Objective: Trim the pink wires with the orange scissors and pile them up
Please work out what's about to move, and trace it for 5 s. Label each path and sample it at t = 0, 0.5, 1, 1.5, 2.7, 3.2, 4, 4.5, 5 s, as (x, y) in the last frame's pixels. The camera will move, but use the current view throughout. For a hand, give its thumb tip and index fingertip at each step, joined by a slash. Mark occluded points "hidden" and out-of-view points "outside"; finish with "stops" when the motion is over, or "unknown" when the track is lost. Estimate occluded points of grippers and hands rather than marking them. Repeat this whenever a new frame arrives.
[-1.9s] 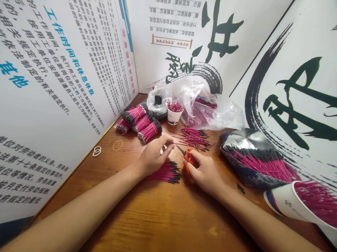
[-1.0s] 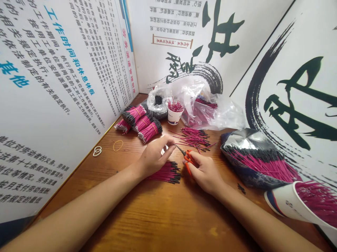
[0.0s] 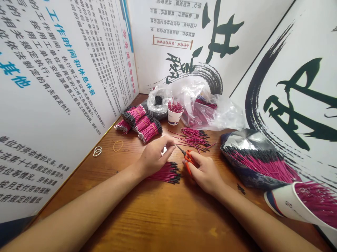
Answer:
orange scissors: (187, 158) (187, 158) (191, 158) (199, 148) (194, 152) (192, 152) stops
pink wire with black tip: hidden hidden hidden hidden (184, 148) (184, 149) (182, 140) stops
left hand: (174, 147)/(173, 148) (174, 147)/(174, 147) (175, 150)/(175, 151) (173, 157)/(170, 163) (176, 150)/(176, 150) (176, 152)/(182, 150) (180, 140)/(180, 141) stops
right hand: (185, 160)/(191, 168) (185, 161)/(192, 168) (187, 158)/(193, 166) (195, 149)/(198, 153) (194, 155)/(195, 157) (193, 156)/(195, 159) (189, 153)/(196, 158) (191, 156)/(195, 160) (189, 156)/(194, 160)

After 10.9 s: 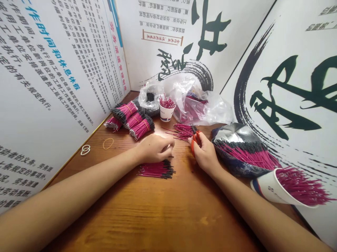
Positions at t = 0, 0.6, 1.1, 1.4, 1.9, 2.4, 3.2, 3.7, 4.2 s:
orange scissors: (195, 139) (187, 144) (185, 146) (189, 145) (187, 144) (187, 145) (187, 147) (181, 144) (185, 146)
pink wire with black tip: hidden hidden (178, 145) (178, 144) (177, 142) (177, 142) (176, 144) (176, 142) (176, 138)
left hand: (170, 149)/(171, 150) (171, 150)/(166, 156) (173, 143)/(172, 145) (172, 142)/(172, 143) (170, 142)/(170, 143) (170, 141)/(170, 143) (168, 145)/(170, 146) (172, 144)/(174, 145) (174, 141)/(173, 144)
right hand: (189, 139)/(193, 144) (188, 148)/(187, 146) (186, 150)/(186, 149) (186, 147)/(188, 147) (185, 148)/(188, 149) (185, 149)/(187, 150) (185, 149)/(187, 150) (179, 147)/(180, 150) (180, 148)/(182, 151)

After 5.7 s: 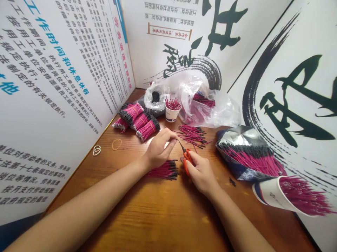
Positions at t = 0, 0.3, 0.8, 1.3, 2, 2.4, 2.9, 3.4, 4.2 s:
orange scissors: (186, 156) (186, 156) (186, 156) (187, 156) (187, 156) (186, 156) (186, 155) (206, 147) (199, 155)
left hand: (176, 140)/(177, 142) (176, 140)/(177, 143) (176, 140)/(177, 143) (176, 140)/(177, 142) (176, 140)/(177, 143) (176, 141)/(177, 144) (175, 140)/(176, 143) (176, 155)/(173, 158) (185, 155)/(184, 153)
right hand: (182, 159)/(186, 166) (182, 159)/(186, 166) (182, 159)/(186, 167) (183, 159)/(186, 166) (183, 159)/(186, 167) (182, 159)/(187, 167) (183, 159)/(187, 167) (205, 149)/(202, 147) (191, 155)/(192, 154)

